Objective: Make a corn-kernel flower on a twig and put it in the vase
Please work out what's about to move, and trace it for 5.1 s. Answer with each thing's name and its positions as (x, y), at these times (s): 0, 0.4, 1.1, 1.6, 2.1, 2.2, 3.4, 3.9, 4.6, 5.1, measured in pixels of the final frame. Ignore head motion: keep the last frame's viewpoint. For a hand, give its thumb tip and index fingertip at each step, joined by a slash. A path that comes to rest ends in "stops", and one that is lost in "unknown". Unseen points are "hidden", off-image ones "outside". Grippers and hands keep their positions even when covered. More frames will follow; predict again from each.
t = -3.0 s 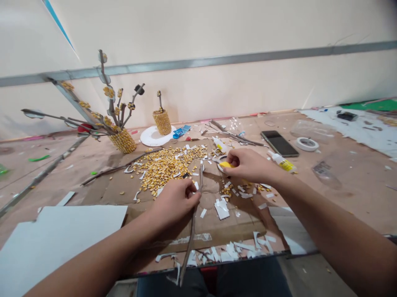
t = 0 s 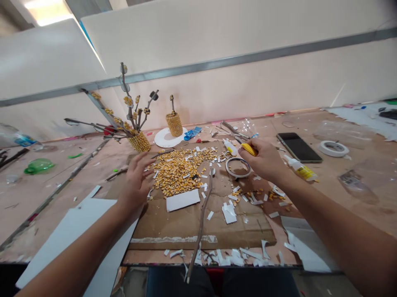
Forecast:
yellow utility knife: (248, 148) (248, 147) (252, 145) (248, 148) (245, 156) (238, 162) (226, 186) (225, 188) (224, 194) (224, 203)
black-and-white rectangular card: (183, 200) (183, 200) (183, 200) (186, 199) (199, 182) (205, 181) (196, 182) (197, 185) (201, 193) (205, 200)
left hand: (147, 178)/(155, 162) (151, 177)/(159, 171) (156, 198)/(150, 211) (180, 208)/(177, 204) (189, 178)/(183, 190) (196, 178)/(190, 189) (206, 185)/(201, 190) (206, 188)/(202, 196) (211, 198)/(208, 207) (211, 211)/(212, 218)
right hand: (240, 150)/(243, 153) (240, 149)/(242, 151) (242, 146)/(247, 152) (241, 148)/(243, 151) (228, 162)/(231, 162) (223, 170)/(225, 170) (213, 191)/(227, 192) (211, 192)/(225, 196) (214, 203)/(221, 203) (217, 212)/(222, 210)

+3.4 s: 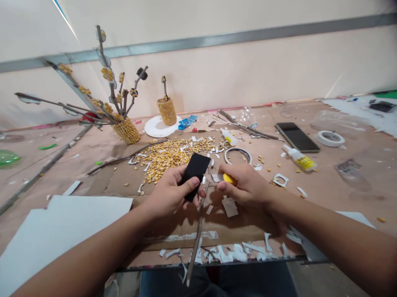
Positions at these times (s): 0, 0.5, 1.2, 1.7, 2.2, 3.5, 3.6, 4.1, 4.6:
yellow utility knife: (228, 178) (227, 180) (225, 187) (227, 197) (229, 197) (226, 195) (226, 194) (226, 194) (233, 163)
black-and-white rectangular card: (194, 175) (196, 178) (199, 187) (204, 196) (205, 196) (207, 198) (206, 198) (206, 197) (205, 217)
long bare twig: (200, 224) (200, 224) (200, 224) (200, 224) (200, 224) (200, 224) (200, 224) (200, 224) (208, 242)
left hand: (208, 178)/(200, 183) (208, 182)/(202, 190) (214, 193)/(208, 202) (216, 209)/(214, 215) (212, 210)/(212, 215) (217, 213)/(211, 215) (219, 210)/(211, 215) (221, 208)/(213, 217) (221, 225)/(207, 229)
right hand: (215, 184)/(229, 185) (212, 186)/(226, 189) (216, 198)/(221, 197) (221, 209)/(224, 205) (218, 210)/(223, 205) (213, 204)/(222, 199) (213, 202)/(220, 199) (212, 201)/(222, 199) (222, 166)/(237, 175)

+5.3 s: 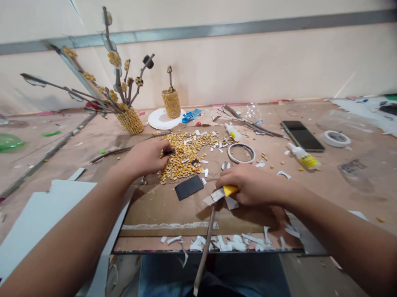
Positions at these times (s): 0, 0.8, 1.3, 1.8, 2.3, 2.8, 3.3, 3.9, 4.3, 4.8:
yellow utility knife: (230, 190) (239, 165) (238, 167) (222, 175) (219, 179) (221, 182) (221, 188) (221, 182) (222, 183) (222, 190)
small black-and-white card piece: (168, 153) (211, 166) (210, 165) (207, 165) (206, 169) (207, 172) (208, 183) (206, 179) (206, 179) (206, 185)
left hand: (165, 158)/(169, 153) (209, 165)/(201, 167) (216, 169)/(202, 170) (214, 169)/(205, 172) (217, 177)/(213, 185) (218, 181)/(205, 196) (217, 196)/(205, 209) (219, 192)/(212, 197) (216, 191)/(211, 195) (214, 201)/(203, 203)
right hand: (237, 193)/(225, 198) (226, 167)/(226, 168) (223, 166)/(226, 171) (217, 180)/(220, 183) (214, 184)/(223, 188) (216, 188)/(223, 188) (217, 194)/(225, 192) (216, 188)/(221, 186) (218, 190)/(224, 188) (218, 194)/(224, 193)

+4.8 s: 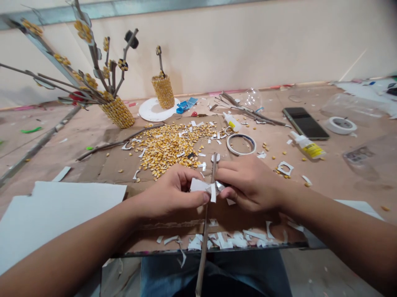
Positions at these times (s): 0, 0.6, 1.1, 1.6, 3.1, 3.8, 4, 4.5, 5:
yellow utility knife: (220, 186) (237, 165) (237, 169) (220, 170) (225, 179) (223, 175) (224, 181) (224, 184) (222, 175)
small black-and-white card piece: (200, 187) (204, 191) (207, 165) (205, 164) (209, 183) (205, 176) (207, 181) (208, 190) (209, 176)
left hand: (212, 201)/(199, 203) (217, 206)/(199, 207) (221, 174)/(209, 179) (213, 170)/(208, 176) (219, 193)/(205, 206) (216, 180)/(204, 194) (216, 186)/(203, 201) (214, 199)/(200, 209) (220, 181)/(212, 193)
right hand: (216, 193)/(222, 190) (219, 173)/(231, 175) (214, 172)/(224, 180) (212, 176)/(222, 177) (218, 194)/(228, 183) (214, 185)/(227, 178) (217, 190)/(227, 180) (219, 199)/(228, 185) (215, 184)/(225, 178)

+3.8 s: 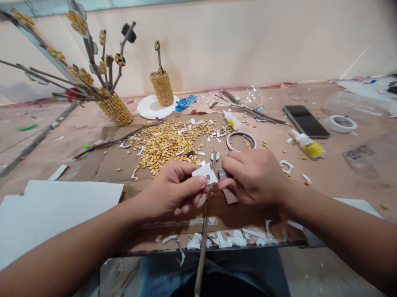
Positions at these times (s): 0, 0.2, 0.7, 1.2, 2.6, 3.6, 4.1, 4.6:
yellow utility knife: (223, 174) (224, 180) (223, 183) (223, 174) (225, 168) (224, 174) (228, 167) (242, 135)
small black-and-white card piece: (205, 175) (207, 180) (208, 189) (209, 175) (198, 162) (203, 171) (207, 173) (199, 163)
left hand: (216, 179)/(204, 193) (216, 185)/(203, 200) (214, 198)/(199, 208) (220, 180)/(212, 192) (209, 163)/(203, 170) (217, 178)/(209, 188) (222, 180)/(216, 190) (209, 166)/(204, 172)
right hand: (214, 184)/(227, 177) (217, 189)/(226, 179) (218, 198)/(228, 184) (215, 183)/(224, 176) (218, 175)/(231, 175) (216, 183)/(228, 180) (221, 169)/(233, 172) (235, 139)/(237, 138)

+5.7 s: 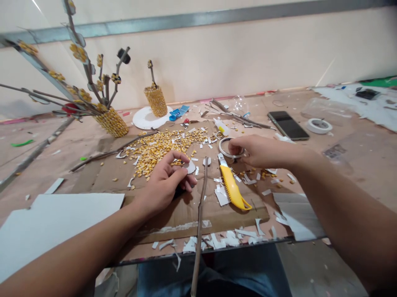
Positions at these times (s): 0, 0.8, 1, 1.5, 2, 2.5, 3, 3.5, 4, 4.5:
small black-and-white card piece: (189, 167) (199, 183) (197, 180) (192, 173) (198, 176) (200, 178) (201, 177) (200, 178) stops
thin roll of tape: (231, 148) (205, 160) (210, 161) (212, 157) (213, 160) hidden hidden hidden (206, 162) (199, 160)
left hand: (190, 168)/(187, 165) (202, 184)/(201, 188) (201, 187)/(199, 194) (197, 177)/(196, 166) (202, 182)/(202, 168) (202, 184)/(205, 171) (204, 179)/(207, 173) (202, 180)/(206, 184) (203, 174)/(201, 181) (191, 164)/(191, 171)
right hand: (245, 158)/(238, 157) (212, 183)/(209, 188) (214, 182)/(212, 184) (224, 160)/(219, 164) (215, 169)/(209, 172) (214, 172)/(208, 176) (212, 174)/(205, 174) (212, 176)/(204, 178) (212, 178)/(201, 175) (221, 171)/(206, 170)

